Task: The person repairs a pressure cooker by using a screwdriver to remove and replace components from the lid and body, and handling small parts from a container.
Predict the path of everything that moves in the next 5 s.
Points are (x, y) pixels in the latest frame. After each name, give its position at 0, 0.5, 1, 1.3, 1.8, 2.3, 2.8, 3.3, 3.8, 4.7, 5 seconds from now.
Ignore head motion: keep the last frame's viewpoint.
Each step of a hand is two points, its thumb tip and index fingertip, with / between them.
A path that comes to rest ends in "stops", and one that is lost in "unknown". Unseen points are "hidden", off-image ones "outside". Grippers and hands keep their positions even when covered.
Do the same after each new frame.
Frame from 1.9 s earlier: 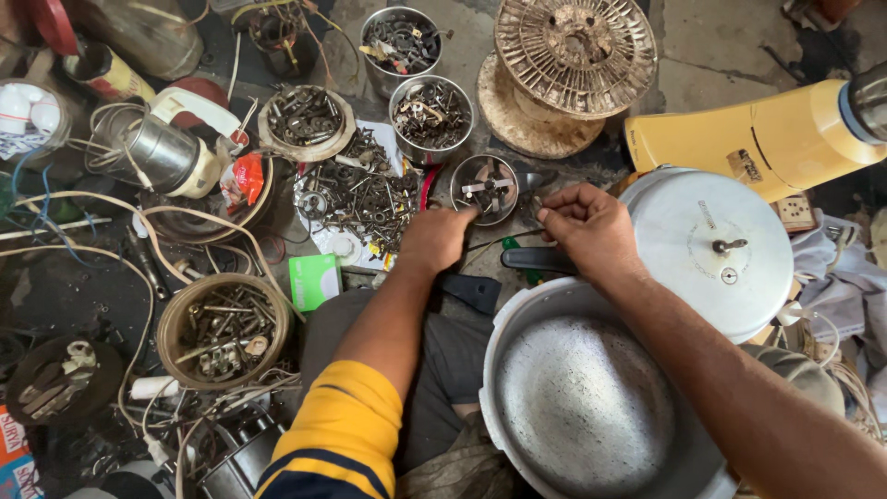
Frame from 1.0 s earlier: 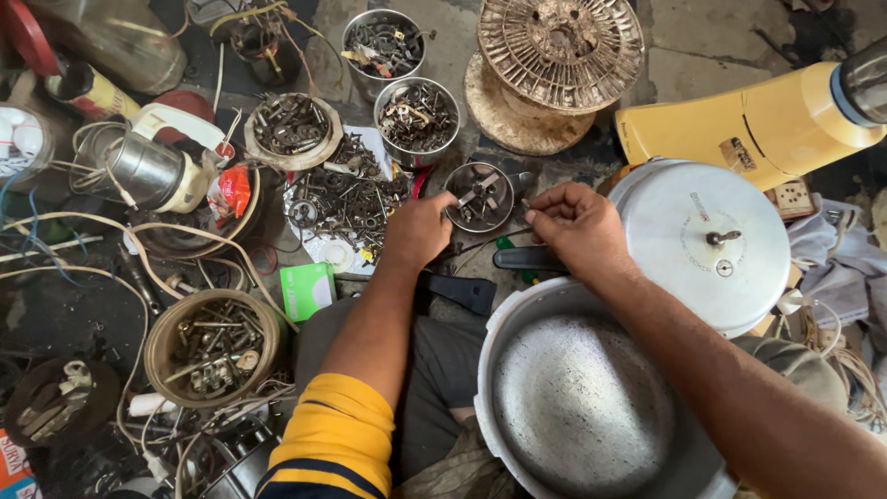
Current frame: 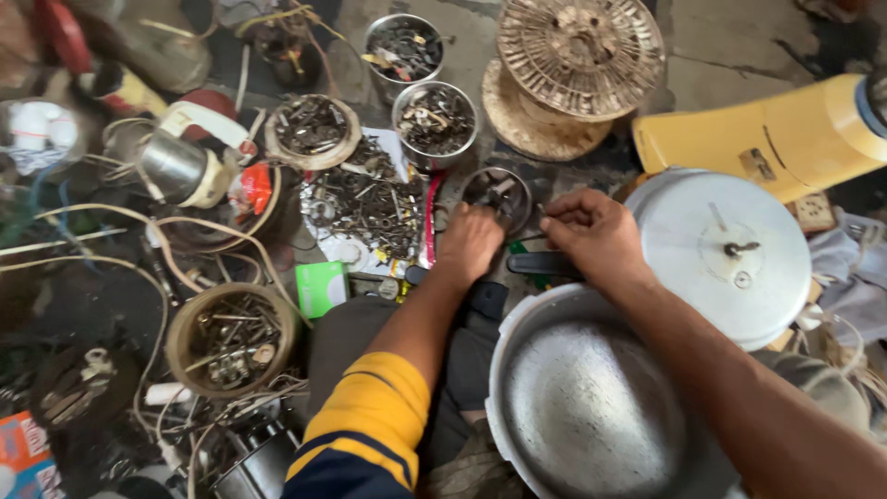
small dark screw: (542, 211) (540, 211) (528, 228) (520, 240) hidden hidden hidden hidden hidden hidden hidden
small white ceramic connector: hidden hidden hidden hidden hidden hidden hidden (218, 342) (202, 334) hidden hidden
left hand: (487, 235)/(489, 234) (478, 247)/(478, 232) (557, 277)/(572, 255) (411, 317)/(410, 294) (253, 325)/(264, 307) (245, 330)/(249, 316) (245, 325)/(249, 311) (234, 309)/(228, 295) (217, 297)/(227, 286) (139, 333)/(143, 321) (203, 333)/(203, 324)
right hand: (546, 223)/(551, 212) (550, 222)/(549, 210) (554, 212)/(541, 221) (525, 221)/(535, 247) (510, 247)/(529, 268) (507, 253)/(521, 278) (510, 253)/(522, 278) (518, 243)/(535, 268) stops

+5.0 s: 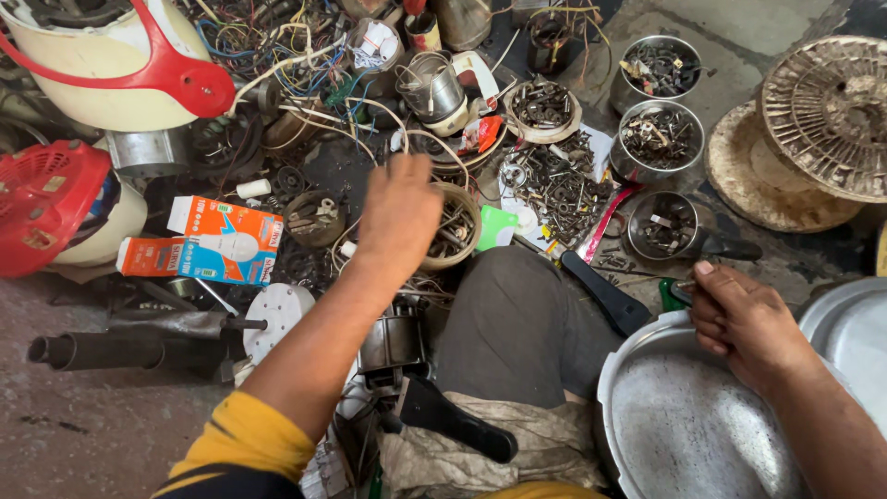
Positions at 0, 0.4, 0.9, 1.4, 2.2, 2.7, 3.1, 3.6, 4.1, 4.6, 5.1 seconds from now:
open aluminium pressure cooker body: (707, 420) (707, 420) (707, 420) (707, 420) (707, 420) (707, 420) (707, 420) (707, 420) (707, 420) (707, 420) outside
left hand: (423, 206)/(425, 202) (433, 223)/(432, 223) (543, 239)/(541, 231) (628, 274)/(642, 268) (628, 277)/(641, 269) (614, 269)/(626, 267) (602, 258)/(599, 262) (578, 265)/(580, 260) (652, 242)/(683, 233) (602, 235)/(610, 246) (726, 394)/(741, 406)
right hand: (705, 267)/(710, 294) (688, 281)/(679, 271) (665, 296)/(675, 286) (655, 301)/(668, 297) (646, 308)/(657, 306) (647, 307)/(657, 304) (666, 285)/(670, 280) (766, 274)/(767, 250) (762, 276)/(758, 248) (799, 277)/(788, 264) (873, 422)/(878, 435)

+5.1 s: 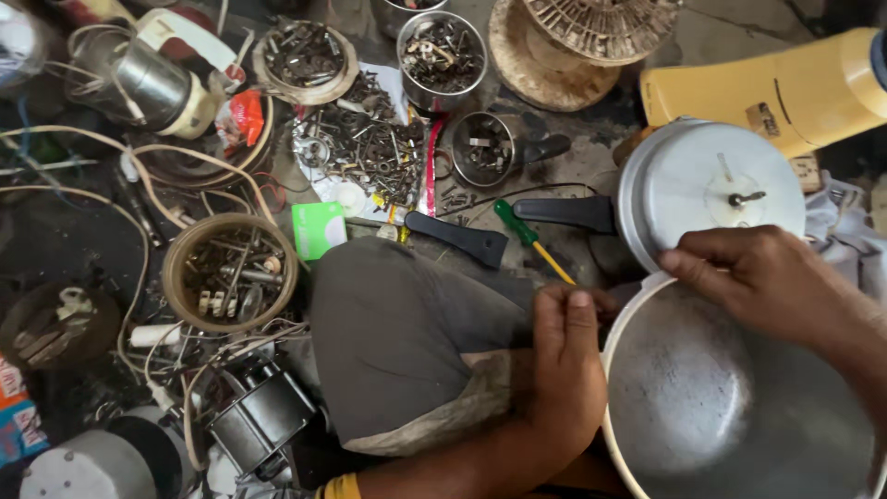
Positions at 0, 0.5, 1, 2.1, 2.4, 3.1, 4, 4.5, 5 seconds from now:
open aluminium pressure cooker body: (728, 395) (677, 400) (711, 405) (680, 307) (670, 304) (655, 293) (622, 282) (629, 303) (624, 293)
tall brown plastic jar of screws: (230, 274) (230, 274) (230, 274) (186, 294) (136, 289) (118, 266) (120, 251) stops
left hand: (577, 302)/(590, 303) (532, 186)/(533, 167) (623, 269)/(618, 259) (139, 336)/(120, 299) (83, 318)/(57, 293) (19, 300)/(37, 305) (240, 287)/(242, 286) (322, 248)/(311, 243) (608, 209)/(608, 202)
right hand: (671, 262)/(676, 266) (611, 253)/(608, 219) (678, 256)/(675, 253) (673, 195)/(664, 209) (666, 201)/(657, 208) (656, 179)/(646, 194) (623, 195)/(617, 206) (630, 207)/(624, 203) (635, 213)/(629, 203)

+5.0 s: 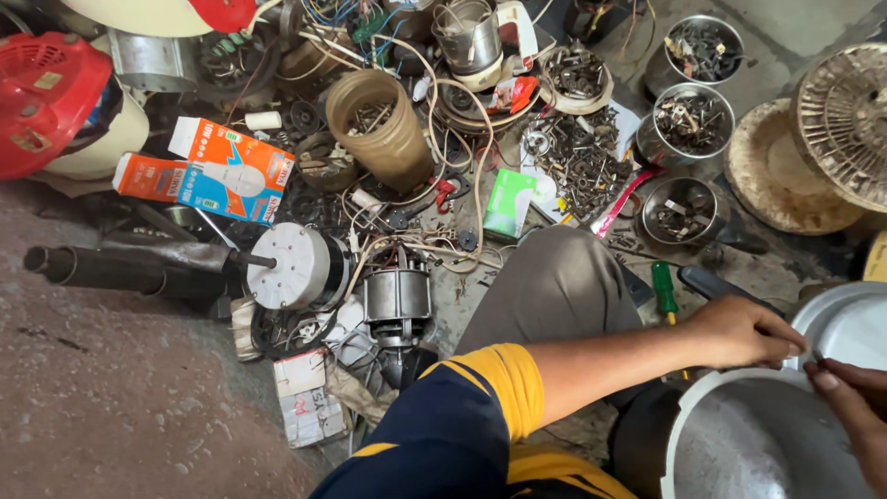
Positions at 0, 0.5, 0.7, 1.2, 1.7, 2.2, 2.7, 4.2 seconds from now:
open aluminium pressure cooker body: (755, 444) (754, 441) (755, 439) (747, 440) outside outside outside outside
lidded pressure cooker with black handle: (845, 326) (845, 326) (845, 326) (845, 326) (845, 326) (845, 326) outside outside
small dark screw: hidden hidden hidden (800, 361) (841, 401) outside outside (875, 402)
left hand: (796, 350)/(800, 346) (800, 352)/(813, 347) (798, 357)/(816, 351) (796, 328)/(800, 329) (467, 214)/(464, 206) (705, 293)/(693, 274) (756, 273)/(768, 253) (867, 376)/(865, 379)
right hand: (824, 378)/(822, 366) (818, 377)/(813, 367) (817, 381)/(811, 370) (821, 370)/(816, 360) (855, 420)/(857, 411) outside outside outside

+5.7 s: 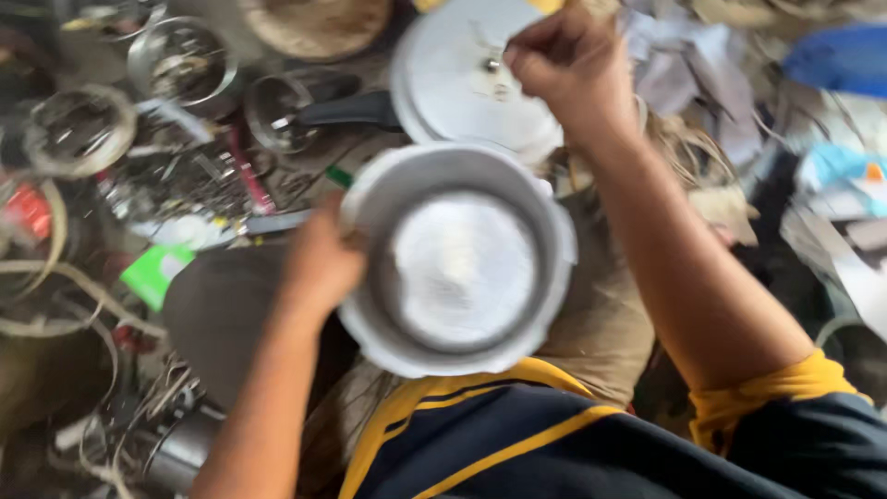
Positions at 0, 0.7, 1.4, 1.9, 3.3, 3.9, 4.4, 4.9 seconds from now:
open aluminium pressure cooker body: (455, 261) (321, 255) (446, 258) (453, 259) (417, 267) (448, 273) (448, 244) (448, 218)
left hand: (350, 229)/(340, 190) (213, 263)/(181, 234) (369, 275)/(359, 247) (378, 292)/(378, 259) (396, 326)/(389, 296) (244, 376)/(247, 361) (86, 409)/(65, 404) (258, 427)/(268, 387)
right hand: (512, 58)/(518, 50) (644, 184)/(637, 179) (509, 185)/(491, 156) (479, 173)/(461, 152) (679, 219)/(686, 216) (451, 196)/(440, 168) unknown

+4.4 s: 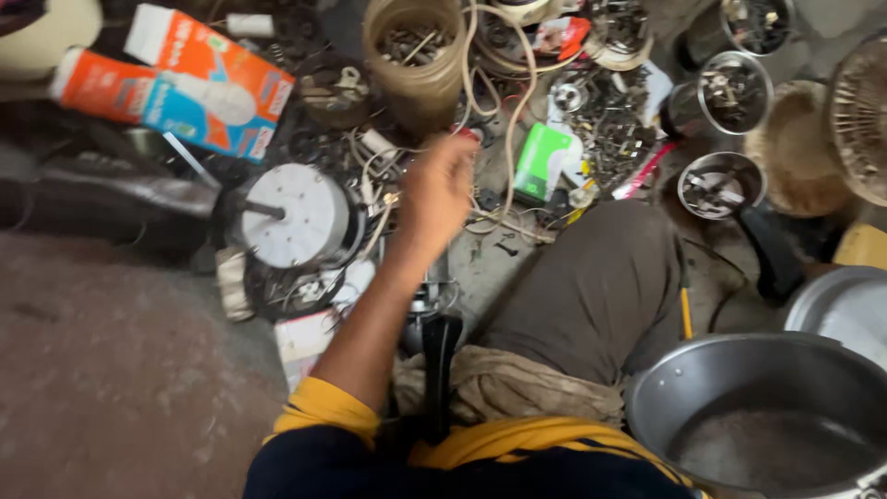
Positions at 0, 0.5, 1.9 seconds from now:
open aluminium pressure cooker body: (770, 453) (781, 432) outside
detached black cooker handle: (438, 374) (438, 374) outside
left hand: (461, 164)/(469, 150) (470, 309)/(505, 300) outside

